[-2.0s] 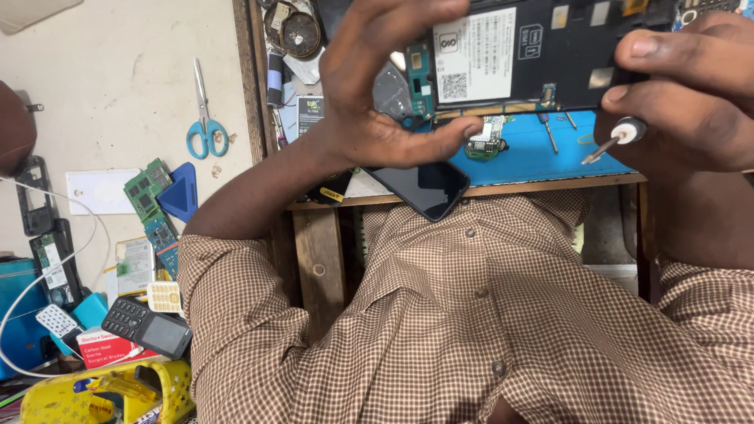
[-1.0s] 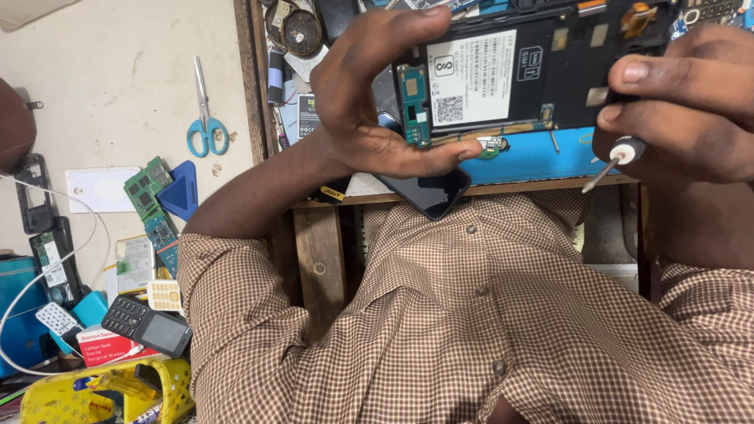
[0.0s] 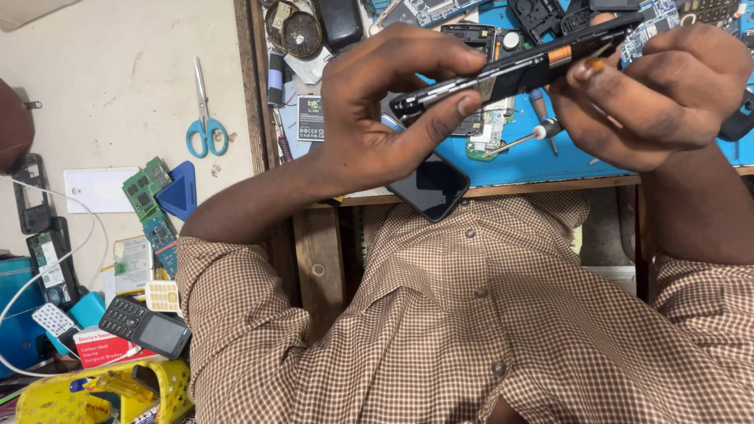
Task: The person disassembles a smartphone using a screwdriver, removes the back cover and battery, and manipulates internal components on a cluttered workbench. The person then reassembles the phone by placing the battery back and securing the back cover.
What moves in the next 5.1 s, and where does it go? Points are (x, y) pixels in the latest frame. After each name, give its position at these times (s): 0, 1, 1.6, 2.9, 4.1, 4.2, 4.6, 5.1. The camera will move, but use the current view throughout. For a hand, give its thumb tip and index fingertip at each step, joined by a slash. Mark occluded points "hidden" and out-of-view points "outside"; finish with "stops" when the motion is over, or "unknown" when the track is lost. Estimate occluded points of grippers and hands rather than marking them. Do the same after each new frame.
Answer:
opened black smartphone with white label: (518, 71) (464, 109) (446, 119) (460, 116) (413, 43) (413, 41) (404, 44) (405, 48)
black and white precision screwdriver: (547, 130) (592, 118) (515, 195) (488, 158) (453, 98) (454, 97) (430, 91) (439, 90)
left hand: (472, 105)/(472, 62) (444, 89)/(433, 27) (446, 90)/(444, 3) (476, 146)/(471, 81) outside/(424, 19) outside/(423, 21) outside/(418, 17) outside/(429, 19)
right hand: (567, 69)/(560, 92) (550, 136)/(569, 105) (484, 226)/(508, 185) (468, 163)/(474, 132) (474, 117)/(452, 93) (472, 114)/(449, 93) (466, 126)/(438, 95) (479, 118)/(447, 93)

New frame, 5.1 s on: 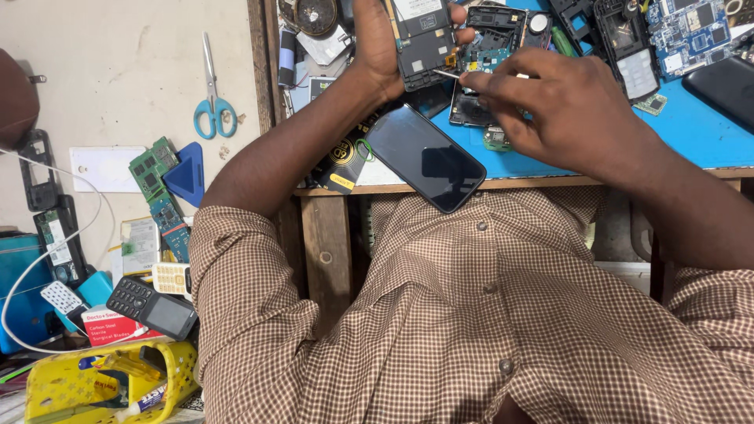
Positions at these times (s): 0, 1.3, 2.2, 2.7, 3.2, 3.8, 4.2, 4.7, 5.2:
opened black smartphone with white label: (422, 29) (432, 39) (429, 42) (422, 33) (430, 44) (436, 44) (437, 46) (442, 46) (434, 47)
black and white precision screwdriver: (457, 77) (458, 91) (452, 84) (455, 81) (449, 89) (454, 87) (449, 90) (556, 45) (519, 66)
left hand: outside outside/(446, 2) outside/(442, 4) outside/(441, 1) outside/(444, 5) outside/(457, 12) outside/(461, 20) outside/(469, 11) outside/(460, 12)
right hand: (498, 109)/(466, 80) (499, 126)/(467, 95) (491, 127)/(462, 91) (496, 117)/(465, 87) (490, 123)/(458, 94) (498, 120)/(463, 92) (489, 126)/(460, 98) (537, 64)/(542, 31) (521, 83)/(516, 56)

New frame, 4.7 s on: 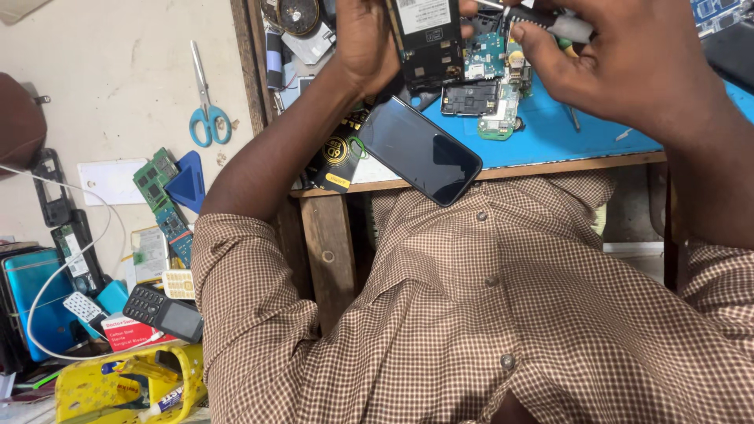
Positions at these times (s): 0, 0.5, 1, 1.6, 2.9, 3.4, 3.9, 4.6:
opened black smartphone with white label: (426, 29) (421, 31) (419, 31) (421, 37) hidden hidden (406, 51) (408, 56)
black and white precision screwdriver: (542, 20) (507, 45) (490, 48) (478, 40) (489, 34) (485, 46) (481, 59) (484, 86)
left hand: outside outside outside outside/(440, 5) unknown
right hand: (524, 42)/(527, 6) (510, 63)/(503, 35) (517, 71)/(508, 45) (515, 70)/(497, 38) (511, 41)/(509, 36) unknown

